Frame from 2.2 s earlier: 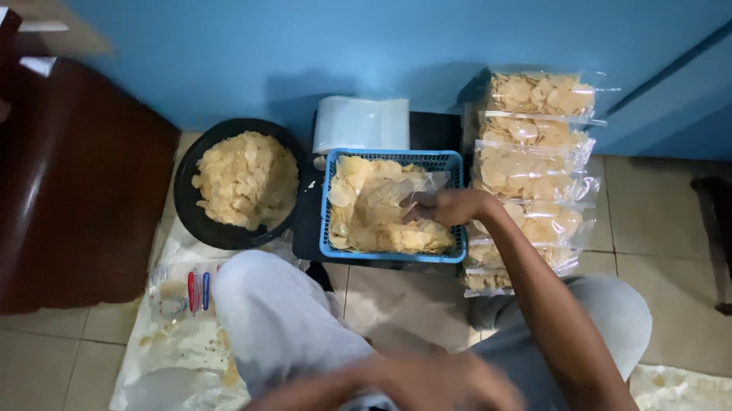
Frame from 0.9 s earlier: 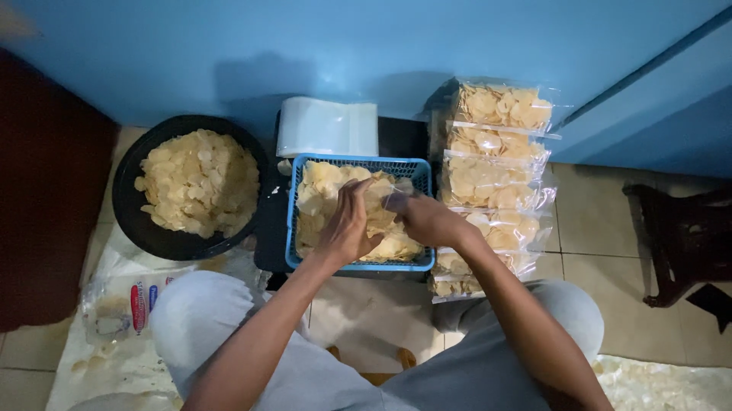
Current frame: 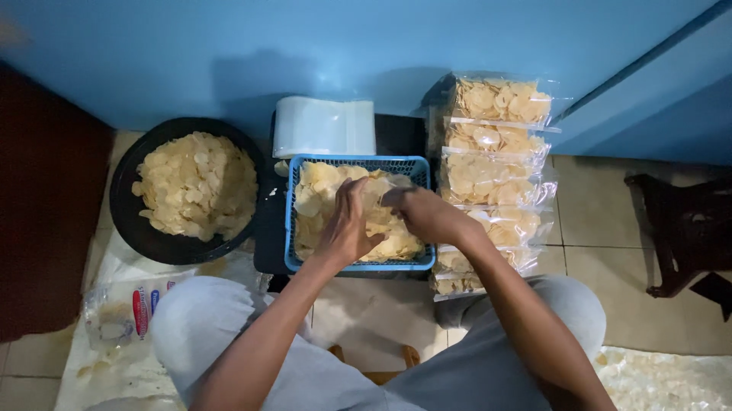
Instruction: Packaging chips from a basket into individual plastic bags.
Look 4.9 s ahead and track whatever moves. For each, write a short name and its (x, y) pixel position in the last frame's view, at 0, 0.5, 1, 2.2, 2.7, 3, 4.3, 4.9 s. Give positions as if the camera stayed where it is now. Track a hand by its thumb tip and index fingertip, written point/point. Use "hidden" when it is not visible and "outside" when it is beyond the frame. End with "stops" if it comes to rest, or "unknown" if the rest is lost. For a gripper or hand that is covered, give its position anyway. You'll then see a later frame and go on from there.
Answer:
clear plastic bag of chips: (377, 203) (378, 203) (370, 202) (361, 192) (370, 193) (367, 191) (349, 180) (359, 187)
left hand: (385, 234)/(367, 177) (384, 232)/(366, 177) (385, 225)/(363, 164) (368, 220)/(339, 159) (378, 218)/(353, 159) (381, 217)/(356, 162) (360, 199)/(317, 147) (364, 212)/(331, 155)
right hand: (389, 212)/(389, 220) (396, 212)/(392, 214) (381, 200)/(376, 206) (409, 213)/(411, 216) (395, 188)/(390, 180) (378, 188)/(380, 194) (380, 230)/(373, 229) (378, 224)/(388, 221)

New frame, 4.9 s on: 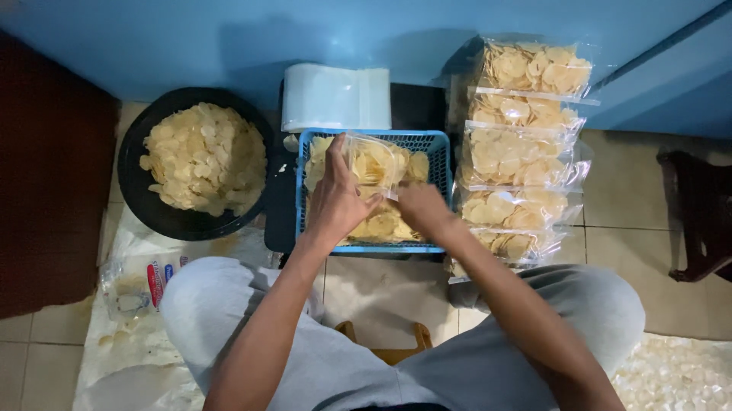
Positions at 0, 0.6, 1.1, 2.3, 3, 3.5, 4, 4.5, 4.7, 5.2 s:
clear plastic bag of chips: (373, 167) (384, 173) (379, 173) (384, 173) (383, 174) (371, 171) (360, 159) (357, 157) (354, 156) (369, 162)
left hand: (377, 194)/(343, 132) (398, 195)/(361, 135) (394, 196)/(366, 143) (394, 200)/(374, 147) (393, 202)/(372, 147) (386, 191)/(350, 134) (376, 178)/(331, 128) (374, 178)/(325, 131) (371, 174)/(319, 127) (384, 186)/(337, 129)
right hand: (392, 205)/(402, 202) (407, 157)/(404, 159) (394, 157)/(399, 169) (407, 187)/(404, 190) (409, 183)/(401, 190) (404, 165)/(380, 167) (412, 223)/(412, 222) (403, 224)/(402, 227) (406, 224)/(411, 233) (450, 166)/(454, 169)

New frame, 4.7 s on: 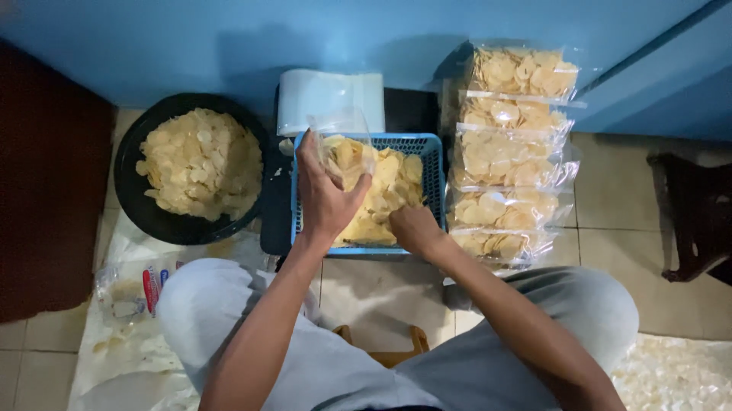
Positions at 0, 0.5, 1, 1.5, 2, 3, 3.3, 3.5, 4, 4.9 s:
clear plastic bag of chips: (347, 156) (362, 163) (367, 167) (367, 168) (371, 172) (371, 173) (368, 179) (367, 172) (373, 182) (371, 173)
small handful of chips: hidden (431, 166) (389, 145) hidden hidden hidden hidden hidden hidden hidden
left hand: (364, 174)/(312, 129) (376, 186)/(330, 130) (383, 191)/(341, 131) (370, 195)/(342, 147) (369, 196)/(353, 158) (373, 191)/(358, 155) (380, 202)/(351, 148) (380, 196)/(351, 152) (377, 203)/(358, 168) (373, 195)/(347, 162)
right hand: (400, 225)/(405, 234) (441, 166)/(445, 169) (393, 153)/(403, 150) (395, 172)/(396, 174) (400, 177)/(400, 184) (384, 177)/(382, 176) (374, 175)/(364, 178) (388, 174)/(382, 173) (405, 199)/(401, 193) (396, 170)/(389, 167)

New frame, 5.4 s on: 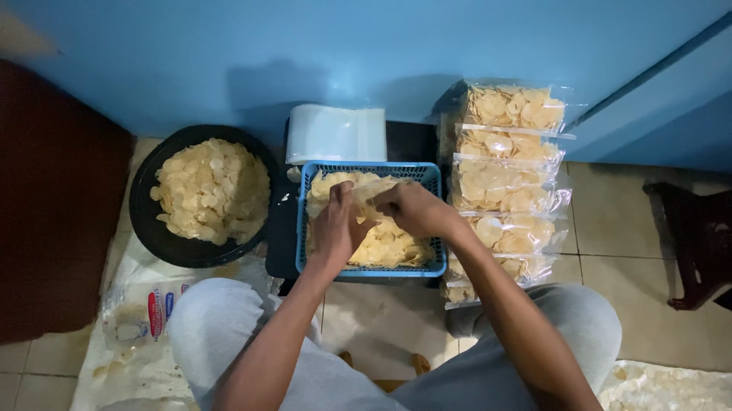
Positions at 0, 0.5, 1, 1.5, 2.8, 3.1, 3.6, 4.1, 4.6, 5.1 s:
clear plastic bag of chips: (369, 200) (373, 193) (358, 188) (358, 186) (374, 201) (374, 199) (377, 203) (370, 189) (361, 176) (364, 166)
left hand: (372, 222)/(351, 187) (396, 219)/(352, 167) (380, 206)/(318, 154) (382, 203)/(319, 148) (374, 247)/(359, 179) (374, 244)/(360, 177) (378, 240)/(363, 175) (379, 210)/(332, 165) (371, 221)/(348, 123) (371, 203)/(353, 130)
right hand: (384, 207)/(369, 208) (371, 202)/(360, 199) (431, 255)/(434, 259) (418, 251)/(420, 252) (389, 204)/(386, 210) (389, 202)/(391, 210) (393, 207)/(379, 211) (401, 191)/(399, 195) (394, 185)/(371, 151) (386, 176)/(375, 164)

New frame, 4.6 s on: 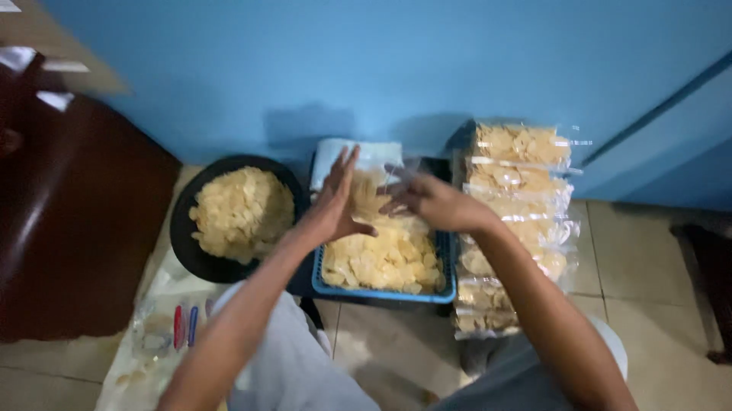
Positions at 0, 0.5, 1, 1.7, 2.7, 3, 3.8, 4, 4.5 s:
clear plastic bag of chips: (369, 192) (372, 183) (344, 178) (345, 194) (308, 161) (334, 176) (347, 197) (351, 199) (359, 206)
left hand: (379, 235)/(358, 145) (379, 218)/(364, 152) (337, 206)/(328, 152) (366, 224)/(345, 146) (339, 178)/(279, 132) (362, 203)/(311, 143) (360, 226)/(333, 162) (361, 228)/(336, 166) (357, 236)/(347, 176)
right hand: (398, 200)/(378, 170) (390, 191)/(381, 180) (413, 199)/(406, 198) (362, 205)/(350, 205) (364, 251)/(357, 226) (398, 243)/(407, 240) (393, 223)/(392, 218) (385, 235)/(386, 227) (398, 204)/(398, 203)

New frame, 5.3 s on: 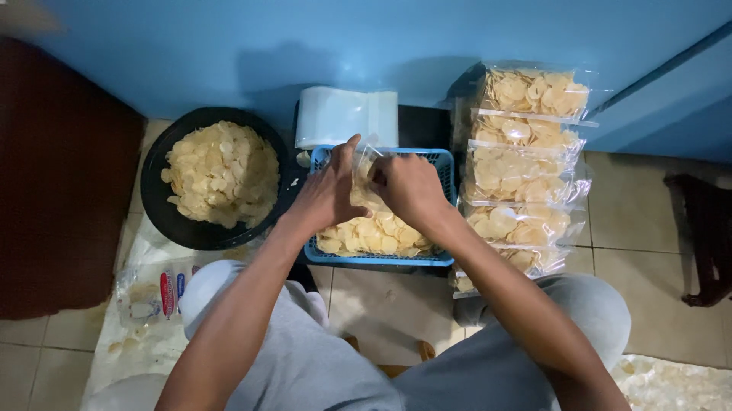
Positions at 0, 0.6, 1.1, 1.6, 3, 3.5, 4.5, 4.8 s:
clear plastic bag of chips: (366, 177) (370, 180) (368, 178) (368, 180) (372, 182) (371, 176) (359, 161) (363, 167)
left hand: (369, 217)/(360, 136) (374, 215)/(364, 135) (369, 218)/(362, 134) (364, 212)/(357, 136) (370, 221)/(360, 140) (372, 206)/(348, 133) (363, 192)/(333, 124) (362, 200)/(340, 128)
right hand: (379, 191)/(382, 184) (381, 188)/(379, 195) (376, 186)/(380, 187) (382, 186)/(390, 189) (382, 196)/(372, 198) (368, 199)/(374, 182) (397, 139)/(401, 126) (425, 194)/(428, 198)

